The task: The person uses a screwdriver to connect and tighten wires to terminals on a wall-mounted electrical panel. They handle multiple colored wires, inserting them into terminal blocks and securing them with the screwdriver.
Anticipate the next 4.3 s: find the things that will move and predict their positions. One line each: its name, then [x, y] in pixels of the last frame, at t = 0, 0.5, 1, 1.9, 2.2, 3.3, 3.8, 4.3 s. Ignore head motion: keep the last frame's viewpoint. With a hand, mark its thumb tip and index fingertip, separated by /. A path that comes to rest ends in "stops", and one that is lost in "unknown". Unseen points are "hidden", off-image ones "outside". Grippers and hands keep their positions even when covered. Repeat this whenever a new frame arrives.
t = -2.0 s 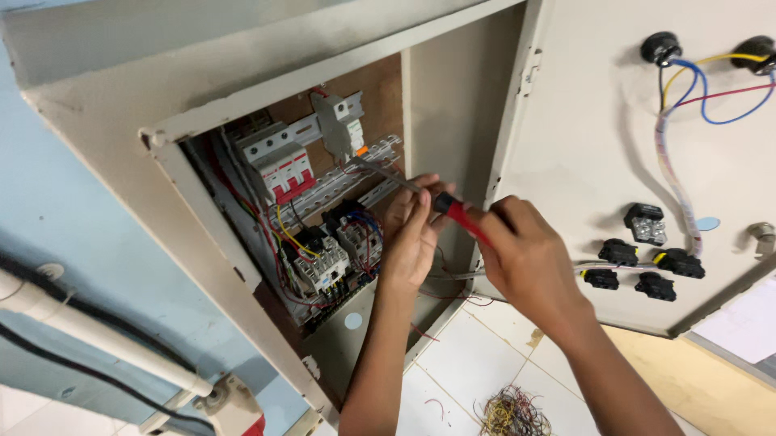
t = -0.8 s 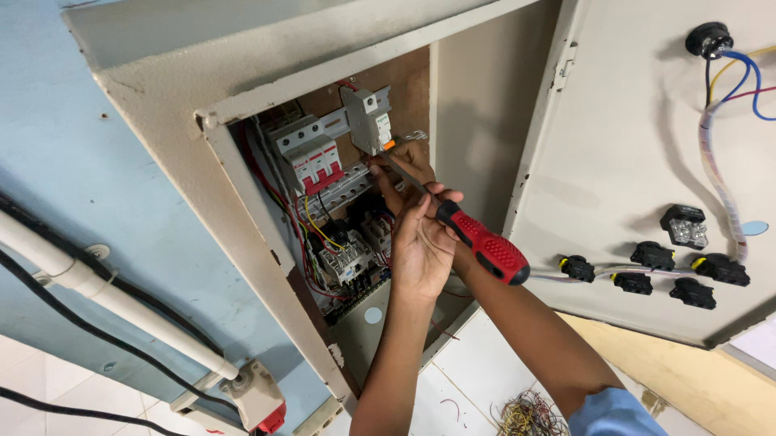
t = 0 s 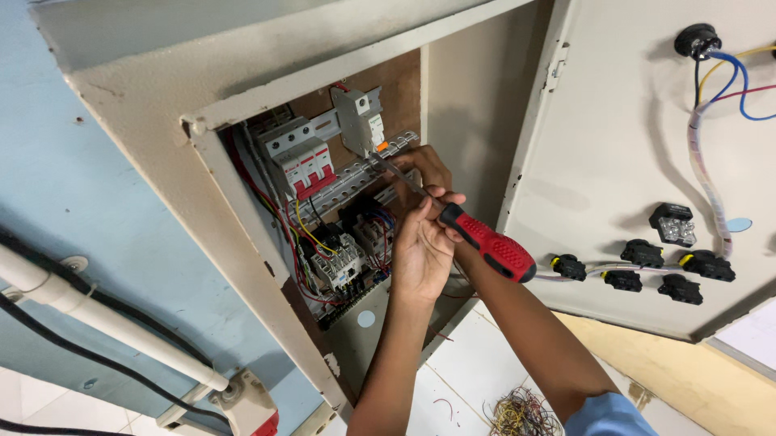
red and black screwdriver: [452, 216] [451, 217] [452, 226] [534, 348] [493, 324] [410, 246] [401, 244] [398, 245]
left hand: [424, 200]/[441, 192] [424, 202]/[441, 194] [427, 209]/[441, 201] [521, 323]/[527, 329] [443, 281]/[415, 256] [358, 211]/[323, 192] [362, 216]/[361, 201] [377, 222]/[387, 210]
right hand: [421, 214]/[422, 179] [427, 197]/[425, 160] [506, 260]/[505, 261] [546, 357]/[525, 334] [515, 356]/[487, 306] [443, 255]/[410, 244] [429, 288]/[431, 223] [409, 306]/[434, 254]

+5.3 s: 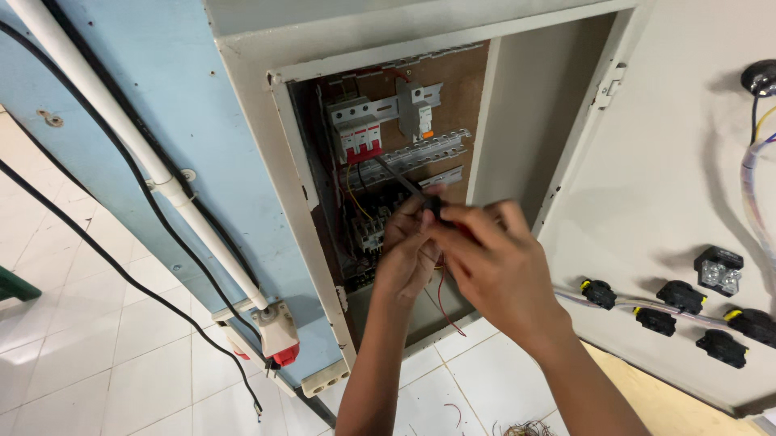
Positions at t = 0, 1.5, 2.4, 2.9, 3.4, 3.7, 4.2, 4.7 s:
red and black screwdriver: [434, 206] [422, 216] [403, 214] [384, 227] [396, 215] [399, 214] [395, 211] [393, 208]
left hand: [430, 212]/[440, 191] [365, 206]/[374, 190] [365, 187]/[345, 173] [371, 198]/[368, 187] [360, 200]/[357, 210] [353, 200]/[349, 216] [355, 202]/[358, 201] [360, 212]/[367, 208]
right hand: [445, 233]/[435, 237] [440, 226]/[442, 202] [410, 237]/[415, 244] [400, 256]/[389, 270] [410, 237]/[411, 214] [417, 232]/[423, 208] [395, 237]/[414, 194] [425, 239]/[398, 217]

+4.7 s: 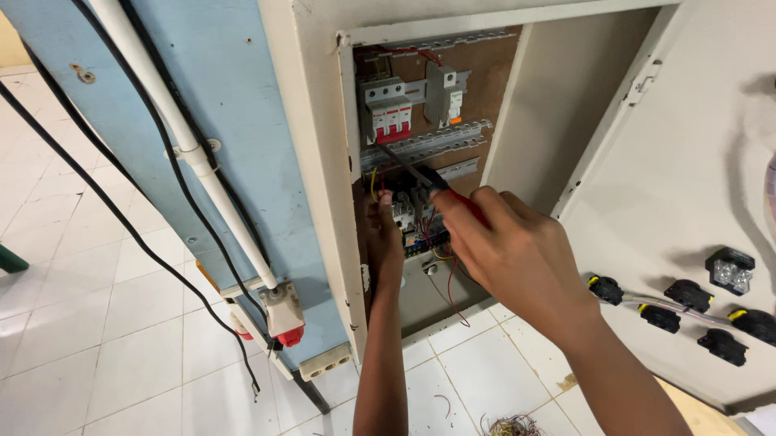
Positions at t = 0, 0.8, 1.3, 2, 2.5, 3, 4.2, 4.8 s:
red and black screwdriver: [436, 190] [463, 280] [448, 293] [446, 289] [449, 288] [446, 286] [463, 286] [458, 284]
bunch of short yellow, red and black wires: [375, 187] [365, 195] [371, 198] stops
right hand: [465, 224]/[443, 199] [482, 299]/[481, 290] [480, 308]/[457, 313] [464, 323]/[455, 295] [479, 310]/[455, 302] [459, 320]/[461, 284] [477, 314]/[475, 291] [477, 306]/[471, 290]

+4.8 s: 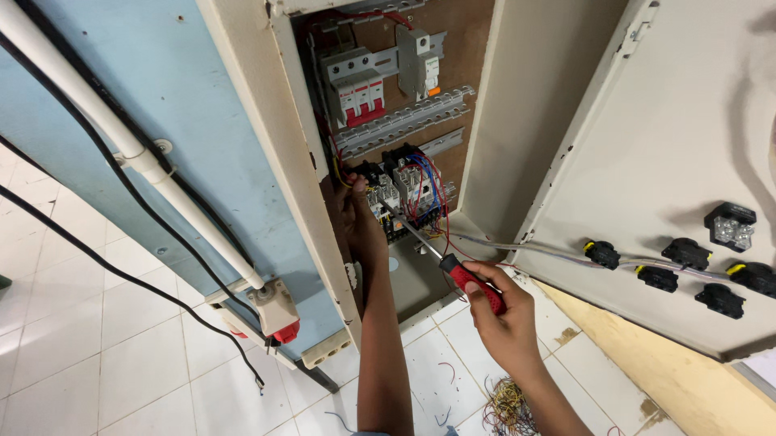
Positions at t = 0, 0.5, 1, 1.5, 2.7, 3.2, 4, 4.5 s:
red and black screwdriver: [449, 263] [446, 267] [442, 267] [447, 259] [454, 254] [465, 256] [454, 260] [459, 260]
right hand: [470, 285]/[462, 268] [473, 287]/[457, 273] [454, 297]/[451, 258] [455, 284]/[456, 255] [467, 275]/[450, 265] [471, 270]/[468, 261] [480, 274]/[461, 265] [475, 282]/[459, 255]

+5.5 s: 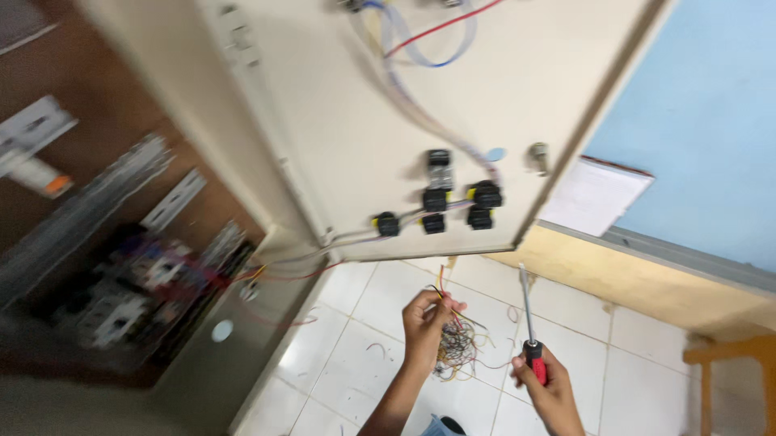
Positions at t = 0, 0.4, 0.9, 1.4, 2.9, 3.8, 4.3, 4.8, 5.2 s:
red and black screwdriver: [532, 349] [579, 330] [586, 334] [495, 330] [203, 308] [202, 303] [188, 319] [177, 318] [171, 326]
bunch of short yellow, red and black wires: [446, 303] [546, 319] [512, 303] hidden hidden hidden hidden hidden hidden
left hand: [449, 299]/[448, 301] [556, 320]/[548, 322] [518, 298]/[503, 296] [441, 308]/[446, 318] [145, 286]/[183, 267] [166, 282]/[194, 270] [169, 293]/[179, 271] [190, 304]/[199, 292] [185, 305]/[187, 286]
right hand: [514, 360]/[518, 367] [553, 337]/[561, 338] [568, 336]/[573, 331] [488, 340]/[487, 332] [223, 322]/[209, 304] [201, 339]/[183, 333] [192, 355]/[183, 331] [168, 361]/[136, 370] [160, 387]/[157, 344]

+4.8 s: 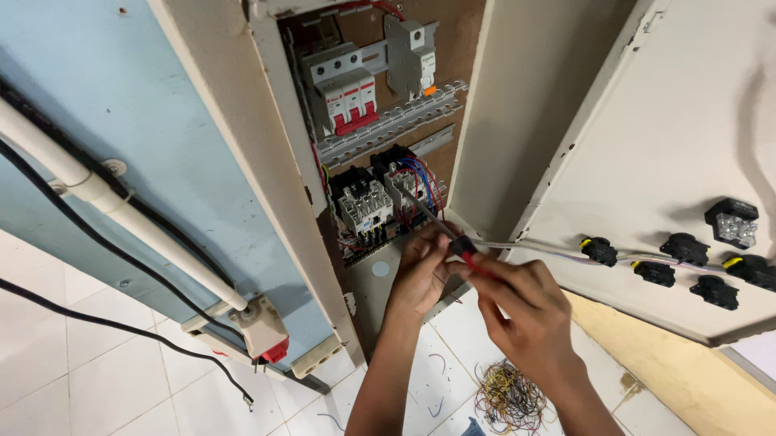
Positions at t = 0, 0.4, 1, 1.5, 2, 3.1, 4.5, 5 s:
red and black screwdriver: [462, 246] [455, 251] [468, 253] [473, 243] [472, 229] [469, 223] [478, 222] [479, 222]
left hand: [445, 240]/[452, 234] [446, 238]/[451, 223] [456, 241]/[466, 223] [462, 235]/[477, 207] [462, 218]/[478, 195] [463, 225]/[466, 223] [468, 224]/[474, 206] [467, 226]/[475, 199]
right hand: [485, 278]/[466, 273] [465, 296]/[479, 259] [481, 276]/[479, 264] [492, 278]/[499, 254] [490, 262]/[495, 236] [487, 253]/[487, 234] [492, 250]/[494, 235] [498, 250]/[497, 230]

